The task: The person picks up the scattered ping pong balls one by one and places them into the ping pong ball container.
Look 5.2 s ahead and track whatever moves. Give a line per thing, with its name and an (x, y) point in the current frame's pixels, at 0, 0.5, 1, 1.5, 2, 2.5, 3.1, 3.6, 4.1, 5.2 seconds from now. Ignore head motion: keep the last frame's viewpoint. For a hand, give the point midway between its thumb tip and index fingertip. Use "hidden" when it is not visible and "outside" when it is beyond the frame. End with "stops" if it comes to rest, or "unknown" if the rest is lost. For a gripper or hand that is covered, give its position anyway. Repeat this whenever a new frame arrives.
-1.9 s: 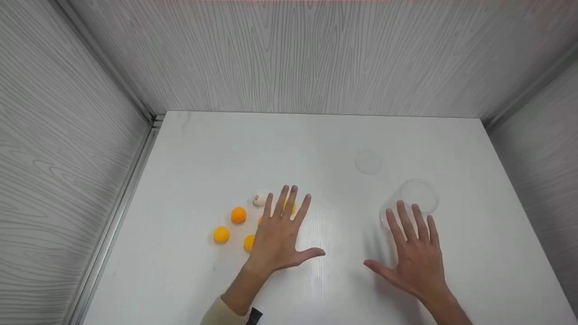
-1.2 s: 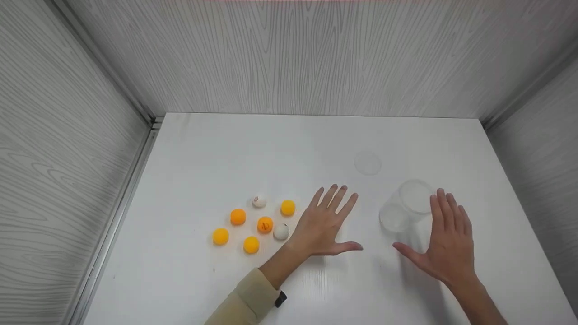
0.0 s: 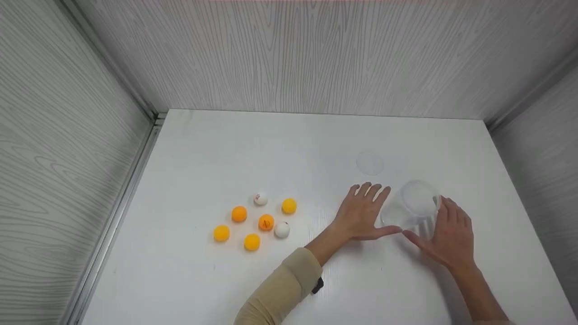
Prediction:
clear plastic cylindrical container: (410, 206) (410, 206) (411, 206) (408, 206) (404, 206) (395, 205) (385, 206) (376, 207) (369, 207) (357, 209)
left hand: (390, 204) (395, 200) (398, 200) (395, 200) (390, 201) (381, 201) (371, 202) (362, 203) (355, 204) (343, 205)
right hand: (418, 211) (411, 210) (407, 210) (403, 210) (398, 210) (391, 209) (381, 209) (372, 210) (364, 210) (352, 211)

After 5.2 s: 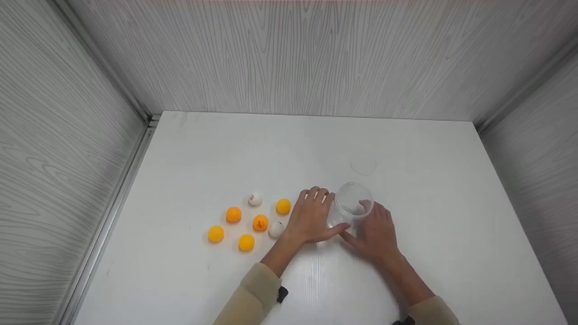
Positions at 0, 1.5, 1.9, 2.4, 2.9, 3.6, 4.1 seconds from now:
left hand: (337, 205) (326, 205) (318, 204) (304, 205) (283, 202) (254, 201) (254, 193)

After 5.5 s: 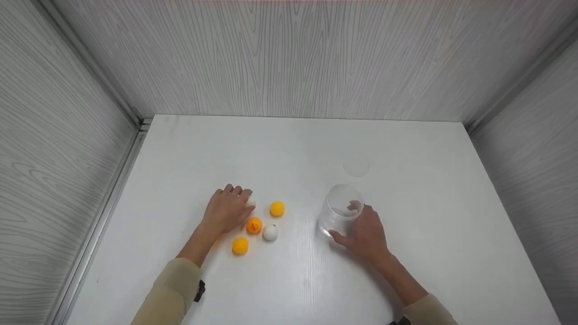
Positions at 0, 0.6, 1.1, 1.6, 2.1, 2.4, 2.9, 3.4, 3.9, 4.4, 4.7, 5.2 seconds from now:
white ping pong ball with red logo: (250, 201) (251, 201) (253, 193) (270, 185) (286, 184) (298, 185) (315, 186) (331, 187) (343, 195) (344, 197) (344, 198) hidden
left hand: (247, 196) (250, 196) (252, 189) (269, 181) (284, 179) (296, 180) (312, 181) (328, 183) (341, 189) stops

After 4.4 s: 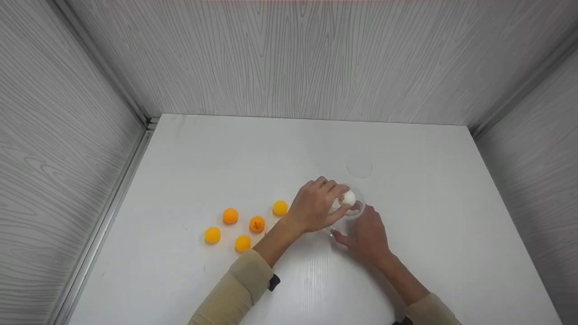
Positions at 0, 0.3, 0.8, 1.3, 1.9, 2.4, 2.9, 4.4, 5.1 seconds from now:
white ping pong ball with red logo: (347, 198) (347, 198) hidden hidden (338, 223) stops
left hand: (345, 193) (345, 193) (344, 193) (344, 194) (338, 192) (319, 190) (297, 194) (280, 198) (281, 201)

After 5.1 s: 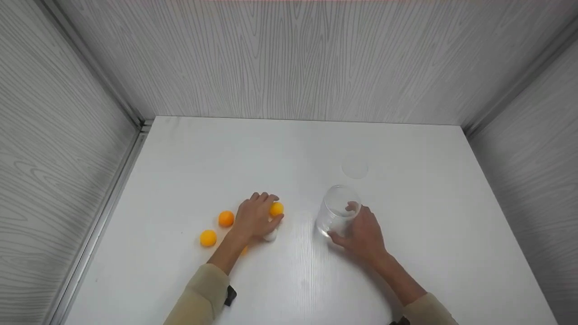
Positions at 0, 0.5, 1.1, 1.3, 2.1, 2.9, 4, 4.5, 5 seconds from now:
yellow-orange ping pong ball: (276, 209) (277, 209) (278, 205) (279, 204) (291, 199) (306, 188) (337, 195) (340, 195) (342, 198)
left hand: (277, 203) (276, 203) (277, 199) (278, 198) (289, 193) (305, 183) (335, 190) (339, 190) (340, 193)

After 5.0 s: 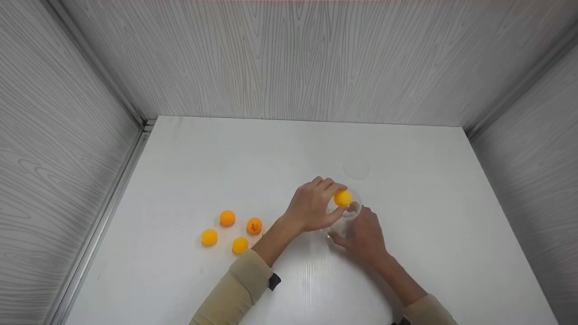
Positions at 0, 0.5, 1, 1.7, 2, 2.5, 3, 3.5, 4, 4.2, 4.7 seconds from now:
yellow-orange ping pong ball: (343, 198) (328, 215) stops
left hand: (342, 193) (342, 193) (342, 194) (334, 193) (328, 193) (308, 197) (296, 202) (285, 207) (276, 216) (274, 219) (271, 223)

